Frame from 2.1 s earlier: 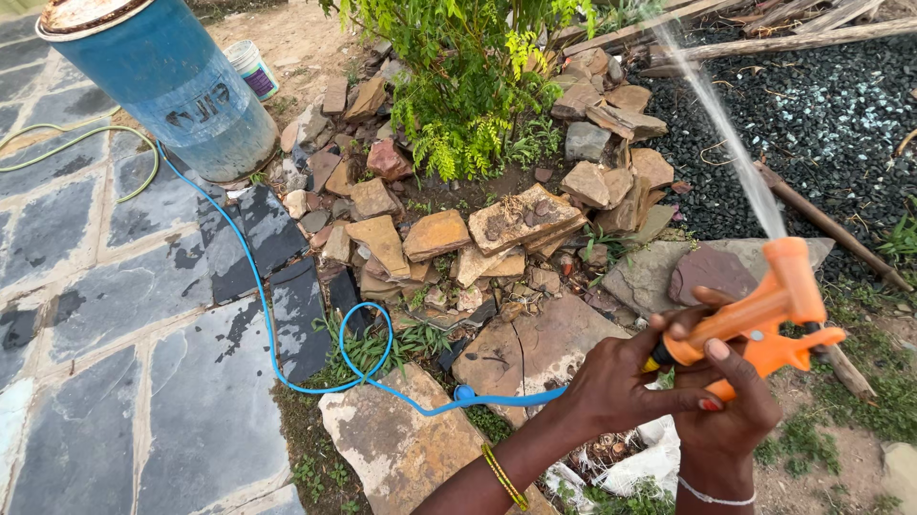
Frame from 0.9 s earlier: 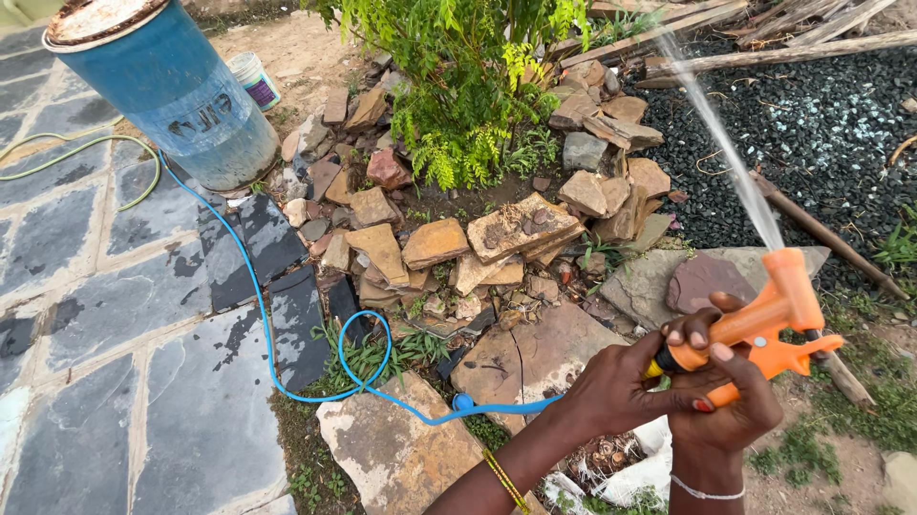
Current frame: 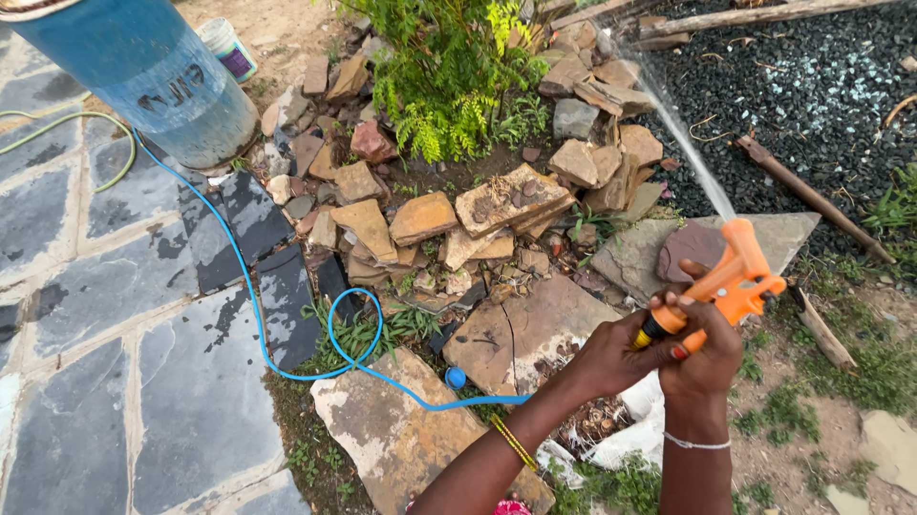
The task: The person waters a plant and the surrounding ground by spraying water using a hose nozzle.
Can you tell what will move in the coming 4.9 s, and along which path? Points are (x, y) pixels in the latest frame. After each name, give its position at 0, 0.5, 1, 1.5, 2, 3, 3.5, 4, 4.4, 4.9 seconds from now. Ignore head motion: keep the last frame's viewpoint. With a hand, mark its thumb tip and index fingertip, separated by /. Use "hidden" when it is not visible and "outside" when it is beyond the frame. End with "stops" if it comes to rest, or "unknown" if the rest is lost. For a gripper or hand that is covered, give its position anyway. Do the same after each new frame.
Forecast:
orange hose spray nozzle: (721, 283) (671, 268) (677, 271) (671, 270) (611, 264) (597, 312) (593, 318) (583, 311) (656, 365) (677, 374)
blue garden hose: (352, 365) (352, 354) (346, 358) (338, 353) (295, 351) (254, 353) (257, 369) (265, 369) (258, 370) (255, 365)
left hand: (680, 350)/(661, 328) (654, 337)/(644, 330) (654, 344)/(645, 329) (650, 360)/(631, 319) (581, 366)/(583, 331) (526, 426)/(532, 339) (537, 423)/(554, 354) (533, 396)/(548, 366) (564, 446)/(578, 361) (567, 456)/(594, 363)
right hand: (689, 305)/(686, 268) (645, 291)/(638, 261) (645, 296)/(643, 268) (630, 299)/(630, 264) (563, 294)/(570, 256) (528, 322)/(543, 287) (496, 367)/(530, 284) (532, 345)/(532, 301) (573, 401)/(581, 338) (600, 427)/(608, 353)

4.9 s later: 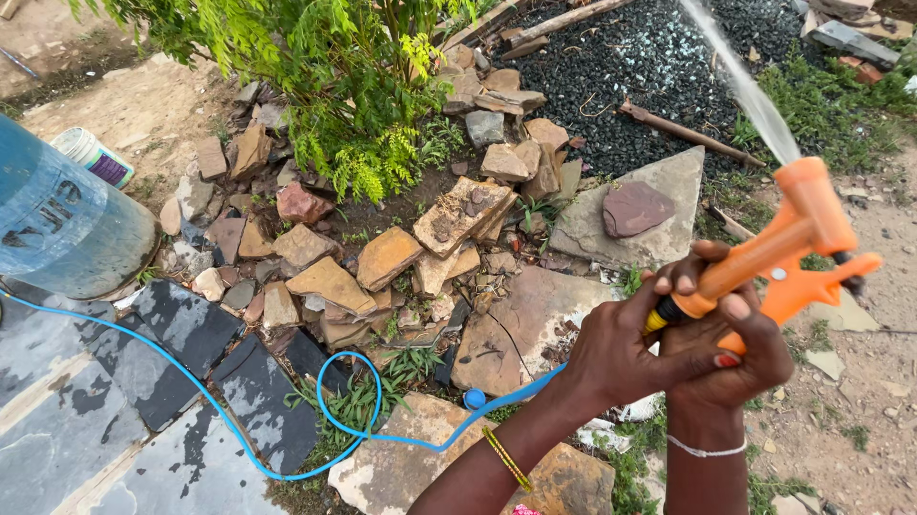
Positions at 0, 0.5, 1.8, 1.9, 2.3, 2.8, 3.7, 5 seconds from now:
orange hose spray nozzle: (774, 249) (838, 190) (911, 24) (892, 30) (916, 67) (813, 132) (797, 98) (701, 111)
blue garden hose: (364, 435) (401, 434) (539, 366) (535, 371) (513, 378) (492, 382) (499, 373) (466, 383)
left hand: (719, 358)/(678, 285) (789, 317)/(719, 233) (897, 145)/(794, 118) (880, 155)/(781, 137) (884, 180)/(796, 142) (820, 214)/(765, 191) (794, 193)/(734, 175) (695, 196)/(663, 201)
right hand: (742, 316)/(704, 262) (799, 261)/(753, 209) (905, 84)/(832, 60) (883, 95)/(812, 73) (895, 119)/(842, 89) (802, 171)/(763, 149) (770, 150)/(743, 122) (677, 156)/(658, 136)

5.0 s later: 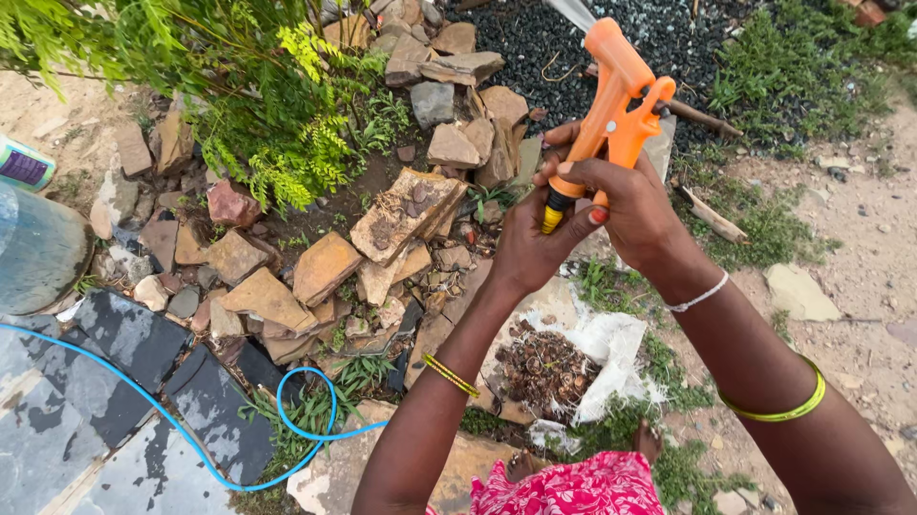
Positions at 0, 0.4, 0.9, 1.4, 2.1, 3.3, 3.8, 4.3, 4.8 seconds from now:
orange hose spray nozzle: (609, 109) (611, 91) (676, 47) (774, 30) (831, 17) (636, 185) (721, 159) (667, 178) (751, 163)
blue garden hose: (324, 438) (330, 430) (393, 375) (477, 330) (549, 302) (419, 367) (467, 348) (491, 360) (496, 360)
left hand: (600, 215)/(576, 210) (602, 195)/(584, 186) (666, 155)/(614, 120) (747, 149)/(680, 99) (813, 131)/(730, 89) (659, 242)/(618, 253) (727, 245)/(640, 210) (714, 262)/(630, 233) (752, 251)/(670, 198)
right hand: (573, 170)/(555, 141) (578, 151)/(561, 124) (643, 111)/(625, 74) (745, 78)/(720, 39) (806, 70)/(780, 26) (624, 213)/(609, 195) (687, 205)/(680, 162) (661, 233)/(638, 197) (717, 209)/(709, 165)

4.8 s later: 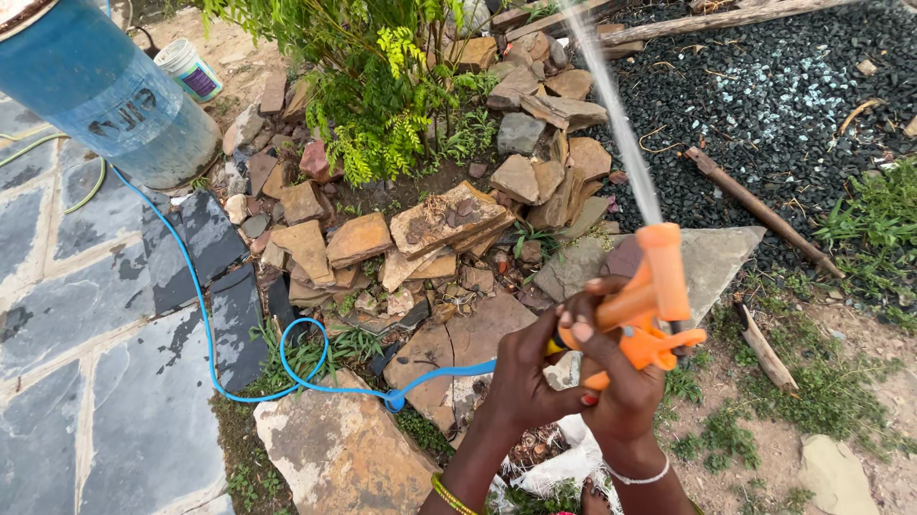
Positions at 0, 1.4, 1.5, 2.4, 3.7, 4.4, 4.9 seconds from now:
orange hose spray nozzle: (645, 303) (710, 296) (676, 278) (587, 288) (667, 302) (602, 339) (699, 344)
blue garden hose: (304, 383) (302, 376) (300, 377) (300, 380) (294, 367) (315, 359) (334, 351)
left hand: (595, 394)/(580, 307) (646, 402)/(608, 296) (633, 381)/(608, 302) (588, 374)/(563, 327) (623, 383)/(620, 313) (594, 412)/(577, 355) (662, 430)/(621, 347)
right hand: (582, 335)/(596, 288) (641, 329)/(656, 279) (620, 319)/(628, 270) (552, 322)/(551, 289) (611, 325)/(621, 295) (569, 360)/(571, 332) (657, 364)/(657, 328)

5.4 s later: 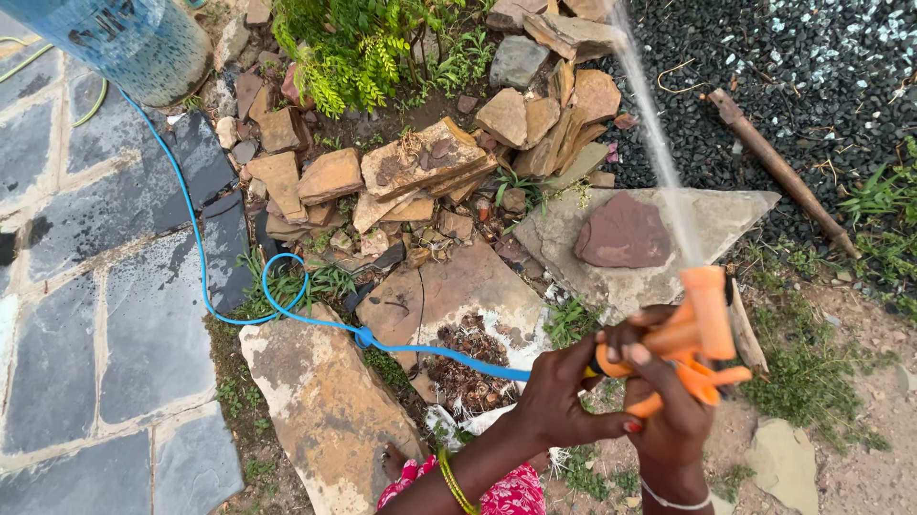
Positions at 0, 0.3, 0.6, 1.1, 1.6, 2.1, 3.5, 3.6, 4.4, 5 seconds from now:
orange hose spray nozzle: (685, 340) (633, 330) (770, 302) (810, 304) (507, 229) (876, 171) (552, 244) (562, 239) (604, 263) (550, 246)
blue garden hose: (282, 312) (280, 312) (287, 340) (266, 386) (180, 336) (106, 373) (218, 358) (217, 360) (147, 418) (200, 378)
left hand: (639, 428)/(619, 345) (609, 407)/(597, 341) (683, 384)/(664, 278) (696, 409)/(693, 270) (491, 335)/(501, 239) (648, 325)/(682, 146) (533, 336)/(549, 278) (538, 328)/(547, 279) (539, 390)/(555, 286) (506, 339)/(540, 288)
right hand: (644, 357)/(644, 319) (601, 342)/(600, 320) (716, 313)/(726, 278) (735, 325)/(759, 267) (442, 277)/(449, 227) (681, 231)/(737, 155) (518, 264)/(524, 221) (518, 267)/(526, 221) (570, 348)/(528, 214) (532, 262)/(510, 227)

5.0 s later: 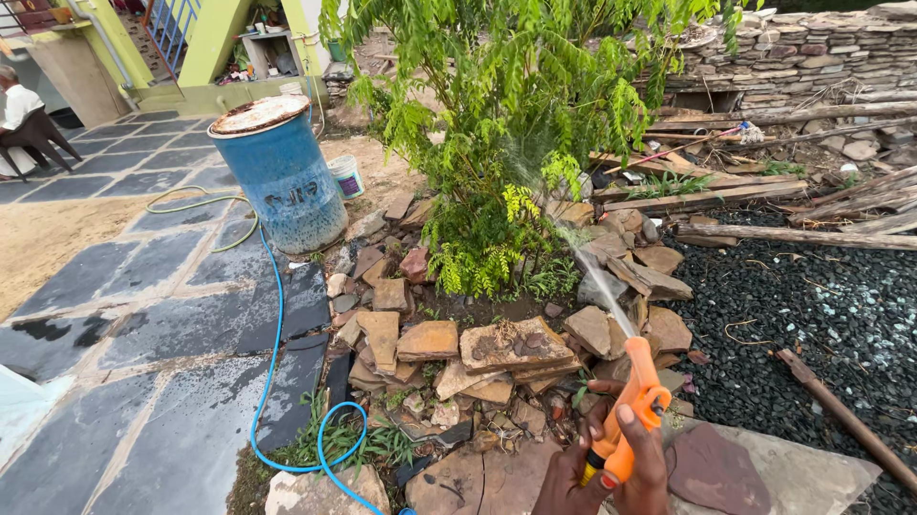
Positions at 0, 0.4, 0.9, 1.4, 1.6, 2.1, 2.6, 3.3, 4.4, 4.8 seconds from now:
orange hose spray nozzle: (636, 401) (673, 408) (734, 444) (707, 424) (720, 424) (682, 417) (581, 418) (653, 431) (640, 470) (595, 419)
left hand: (606, 471)/(621, 444) (622, 485)/(634, 432) (652, 500)/(626, 445) (636, 510)/(635, 433) (642, 507)/(648, 440) (623, 496)/(638, 441) (561, 499)/(562, 427) (619, 513)/(635, 475) outside (576, 509)/(583, 474)
right hand: (624, 409)/(599, 384) (644, 438)/(623, 384) (651, 468)/(635, 391) (670, 469)/(651, 388) (678, 461)/(666, 392) (648, 450)/(631, 396) (556, 443)/(547, 409) (627, 442)/(616, 416) (613, 474)/(604, 455) (560, 440)/(553, 403)

